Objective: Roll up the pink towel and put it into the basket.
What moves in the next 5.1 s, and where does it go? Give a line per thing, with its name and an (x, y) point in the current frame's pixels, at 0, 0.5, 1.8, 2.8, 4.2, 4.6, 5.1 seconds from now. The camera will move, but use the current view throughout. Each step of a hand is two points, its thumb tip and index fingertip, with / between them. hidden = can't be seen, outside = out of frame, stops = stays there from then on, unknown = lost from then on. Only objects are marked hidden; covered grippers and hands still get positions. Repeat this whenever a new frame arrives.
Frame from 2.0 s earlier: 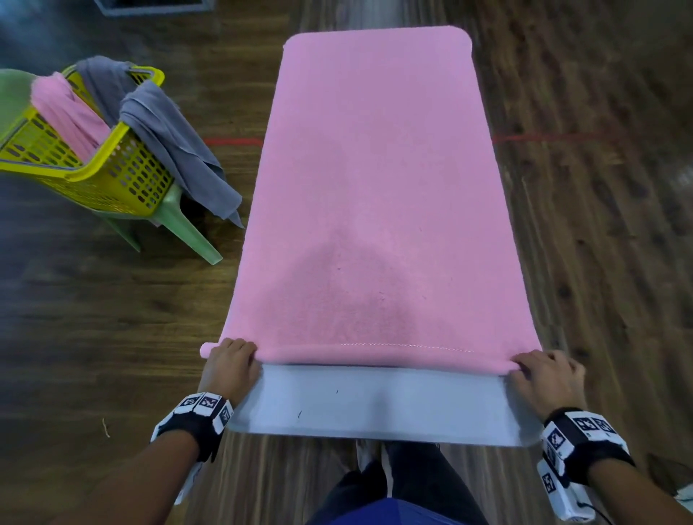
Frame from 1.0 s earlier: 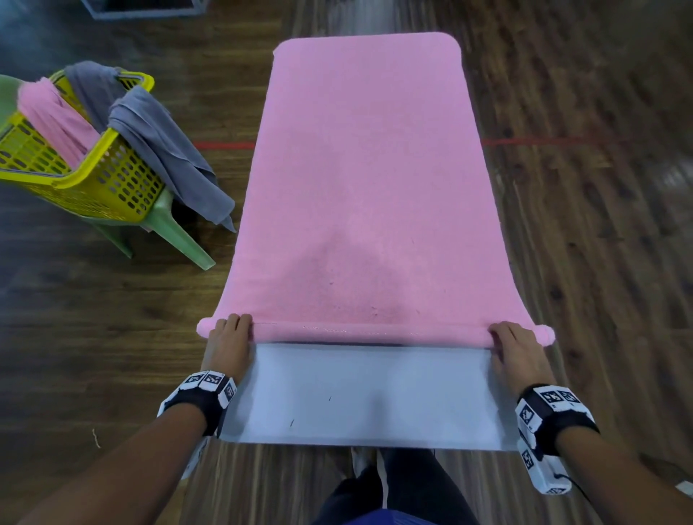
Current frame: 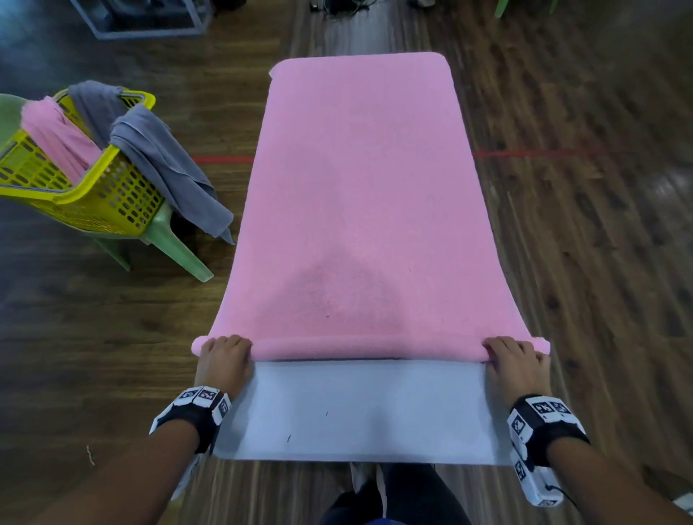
pink towel: (363, 213) (366, 212) (365, 214) (366, 214) (367, 225) (367, 232) (367, 232)
left hand: (242, 368)/(245, 362) (242, 372)/(248, 353) (243, 364)/(246, 347) (252, 357)/(254, 334) (262, 344)/(258, 320) (258, 344)/(258, 335) (257, 341)/(256, 325)
right hand: (492, 367)/(487, 350) (487, 372)/(484, 347) (480, 345)/(477, 329) (475, 331)/(472, 319) (469, 329)/(466, 312) (475, 332)/(469, 314) (472, 329)/(466, 308)

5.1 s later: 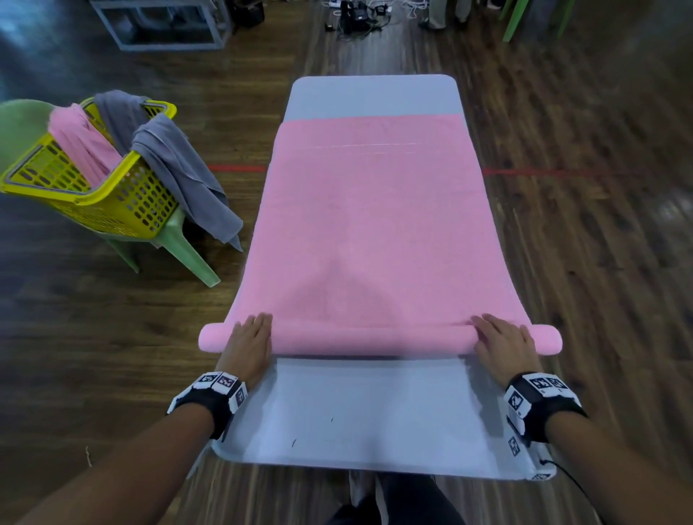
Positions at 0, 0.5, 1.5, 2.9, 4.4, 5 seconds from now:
pink towel: (378, 242) (376, 247) (377, 257) (374, 293) (373, 322) (369, 328)
left hand: (266, 345)/(266, 329) (271, 354)/(271, 331) (281, 358)/(275, 337) (279, 389)/(275, 358) (266, 391)/(273, 366) (267, 387)/(266, 369)
right hand: (478, 341)/(473, 320) (471, 341)/(468, 318) (464, 358)/(464, 332) (457, 383)/(462, 351) (473, 405)/(467, 368) (472, 392)/(456, 363)

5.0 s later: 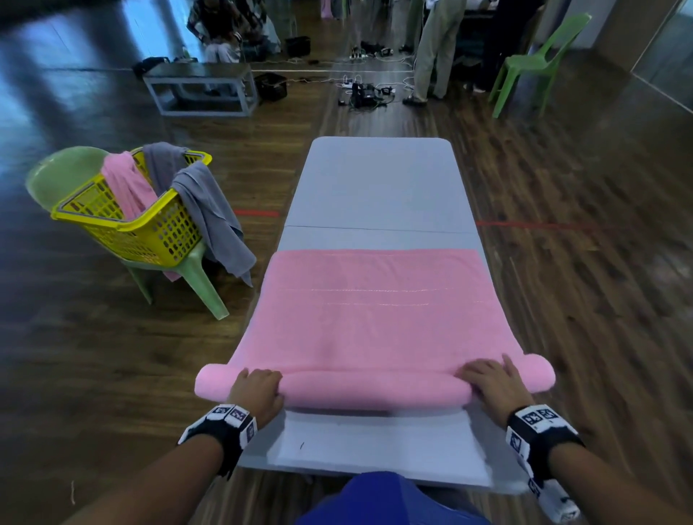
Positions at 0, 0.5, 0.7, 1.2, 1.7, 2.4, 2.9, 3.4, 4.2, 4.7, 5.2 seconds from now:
pink towel: (376, 338) (376, 331) (378, 327) (373, 333) (374, 340) (386, 348) (384, 356) (388, 353) (394, 341) (381, 345) hidden
left hand: (281, 389)/(279, 374) (281, 373)/(281, 353) (285, 387)/(280, 356) (280, 380)/(278, 353) (276, 381)/(281, 355) (288, 373)/(292, 347) (288, 370)/(286, 357) (298, 355)/(292, 346) (385, 361)/(370, 369) (354, 463)/(357, 453) unknown
right hand: (472, 402)/(457, 375) (467, 369)/(454, 348) (454, 387)/(453, 353) (451, 383)/(447, 353) (459, 377)/(452, 352) (469, 390)/(466, 361) (472, 379)/(467, 354) (469, 359)/(463, 338) (401, 356)/(424, 360) (370, 373)/(408, 332) unknown

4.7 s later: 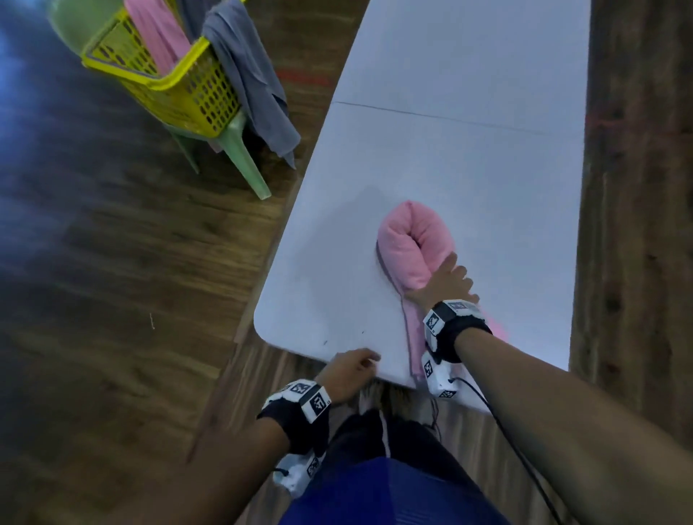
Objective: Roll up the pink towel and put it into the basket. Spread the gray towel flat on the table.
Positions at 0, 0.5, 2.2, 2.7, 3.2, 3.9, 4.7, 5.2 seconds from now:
pink towel: (420, 265) hidden hidden (167, 65) (167, 65) (167, 65) hidden hidden
gray towel: (253, 76) (253, 76) (253, 76) (253, 76) (241, 49) outside outside outside

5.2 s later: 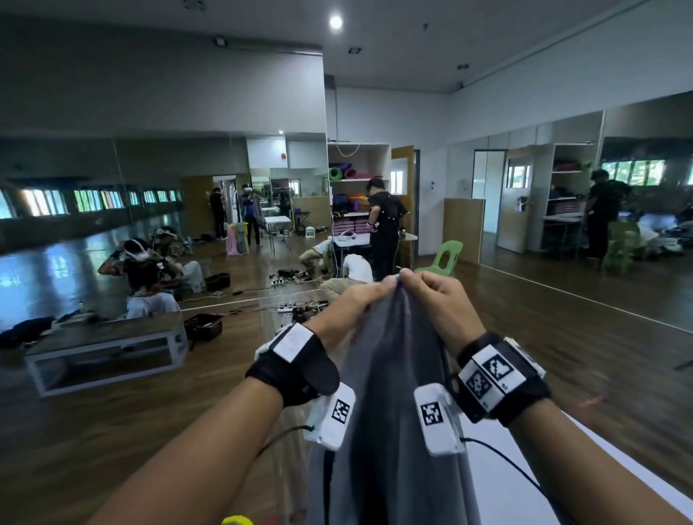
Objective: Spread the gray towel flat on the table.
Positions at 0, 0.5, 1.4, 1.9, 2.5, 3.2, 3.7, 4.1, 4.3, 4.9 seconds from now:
gray towel: (392, 406) (388, 392) (377, 400) (368, 387) (381, 410) (372, 411) (380, 425) (368, 438) (380, 425) (406, 435)
left hand: (393, 287)/(407, 300) (382, 283)/(382, 300) (369, 288)/(378, 300) (331, 260)/(343, 269) (355, 294)/(355, 302) (357, 314)/(364, 315) (379, 314)/(390, 323) (367, 292)/(374, 316) (364, 309)/(363, 322) (412, 348)/(404, 358)
right hand: (401, 273)/(408, 303) (396, 278)/(396, 305) (378, 285)/(383, 311) (384, 305)/(401, 336) (372, 307)/(389, 332) (386, 325)/(386, 325) (387, 330)/(383, 327) (392, 340)/(384, 347) (388, 346)/(389, 366) (415, 337)/(410, 350)

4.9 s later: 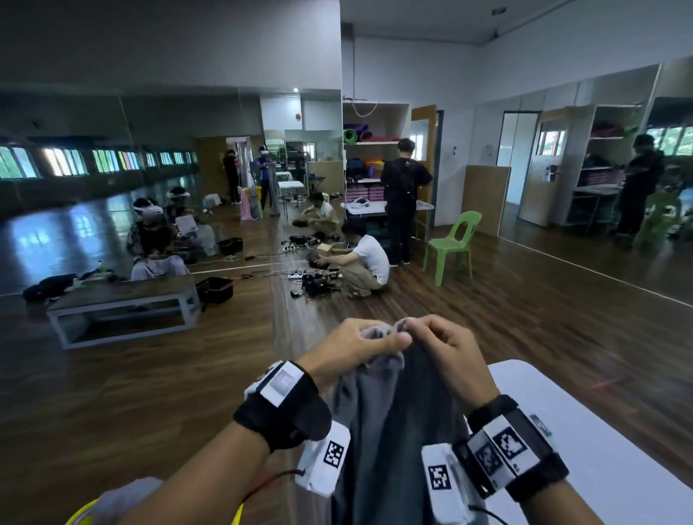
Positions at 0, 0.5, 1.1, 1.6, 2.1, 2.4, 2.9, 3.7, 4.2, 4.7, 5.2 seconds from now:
gray towel: (392, 431) (379, 385) (351, 302) (430, 313) (538, 466) (544, 471) outside outside outside outside outside
left hand: (405, 336)/(395, 346) (363, 304)/(360, 309) (347, 234)/(343, 236) (430, 298)/(426, 297) outside outside/(538, 505) outside outside outside outside outside
right hand: (409, 323)/(403, 337) (390, 328)/(392, 343) (409, 240)/(406, 241) (489, 297)/(482, 295) outside outside/(584, 519) outside unknown

